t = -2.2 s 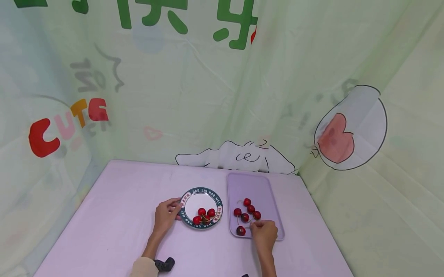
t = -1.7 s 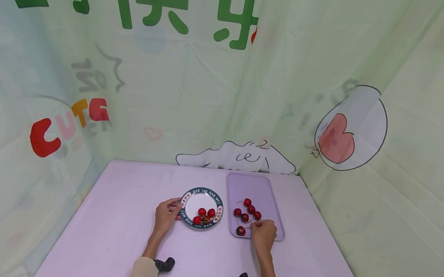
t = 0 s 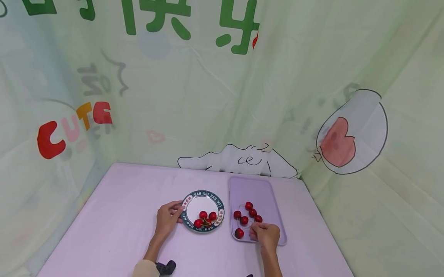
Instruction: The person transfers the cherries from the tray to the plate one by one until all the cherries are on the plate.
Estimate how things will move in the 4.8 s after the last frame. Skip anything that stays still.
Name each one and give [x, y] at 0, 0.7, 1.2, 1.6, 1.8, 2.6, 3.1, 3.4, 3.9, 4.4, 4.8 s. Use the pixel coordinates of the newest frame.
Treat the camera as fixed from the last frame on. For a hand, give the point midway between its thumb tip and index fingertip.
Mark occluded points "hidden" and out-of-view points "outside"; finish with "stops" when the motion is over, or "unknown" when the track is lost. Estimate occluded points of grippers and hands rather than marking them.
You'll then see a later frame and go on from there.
pair of red cherries with stems: [239, 233] [241, 231] [239, 229] [238, 228] [238, 228] [233, 228] [229, 224] [226, 224] [220, 224] [217, 223] [214, 222]
right hand: [264, 225] [264, 223] [263, 221] [262, 221] [261, 220] [256, 219] [251, 216] [250, 215] [244, 215] [240, 213] [237, 212]

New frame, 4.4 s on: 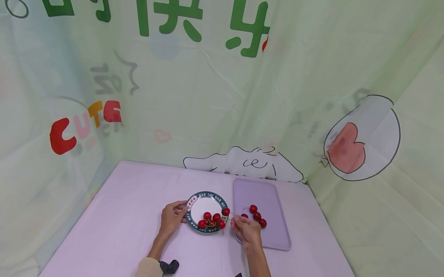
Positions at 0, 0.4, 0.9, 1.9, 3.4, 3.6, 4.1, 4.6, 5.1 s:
pair of red cherries with stems: [221, 225] [218, 223] [213, 222] [205, 218] [197, 219] stops
right hand: [245, 215] [241, 214] [236, 213] [229, 209] [221, 209] stops

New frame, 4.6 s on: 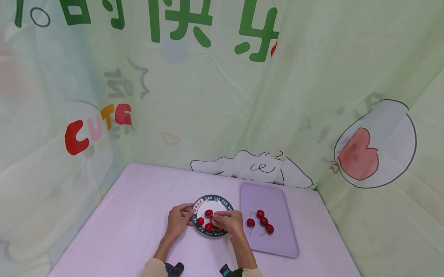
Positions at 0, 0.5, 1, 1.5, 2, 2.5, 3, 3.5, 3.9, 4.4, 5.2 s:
right hand: [225, 213] [227, 213] [233, 214] [244, 215] [253, 216] [262, 218] [265, 223] [264, 228] stops

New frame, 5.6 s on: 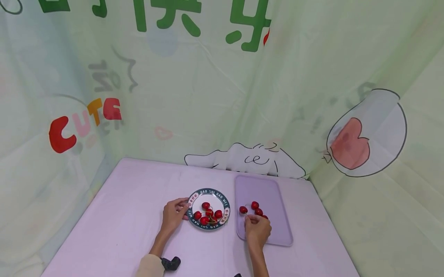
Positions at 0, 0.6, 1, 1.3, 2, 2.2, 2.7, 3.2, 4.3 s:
single red cherry: [243, 209] [242, 209] [241, 209] [240, 210] [238, 208] [238, 208] [237, 207] [236, 207] [226, 204]
right hand: [257, 216] [257, 216] [256, 215] [256, 216] [254, 215] [254, 214] [253, 214] [252, 213] [243, 210]

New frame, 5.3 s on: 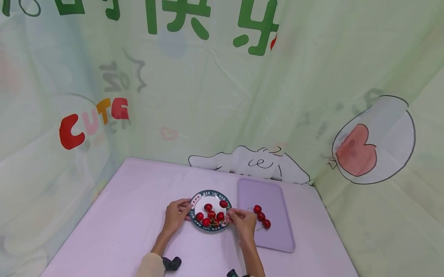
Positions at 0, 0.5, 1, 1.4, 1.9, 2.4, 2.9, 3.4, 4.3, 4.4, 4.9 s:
single red cherry: [223, 204] [214, 203] [212, 203] [209, 204] [208, 203] [206, 203] [203, 203] [202, 206] stops
right hand: [240, 209] [231, 207] [230, 207] [227, 207] [225, 207] [222, 205] [219, 206] [218, 208] stops

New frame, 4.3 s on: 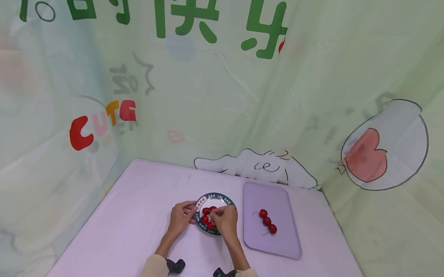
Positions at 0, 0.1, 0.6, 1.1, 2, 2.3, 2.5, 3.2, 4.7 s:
right hand: [221, 211] [221, 211] [221, 212] [219, 212] [223, 211] [229, 210] [234, 209] [255, 212] [280, 228]

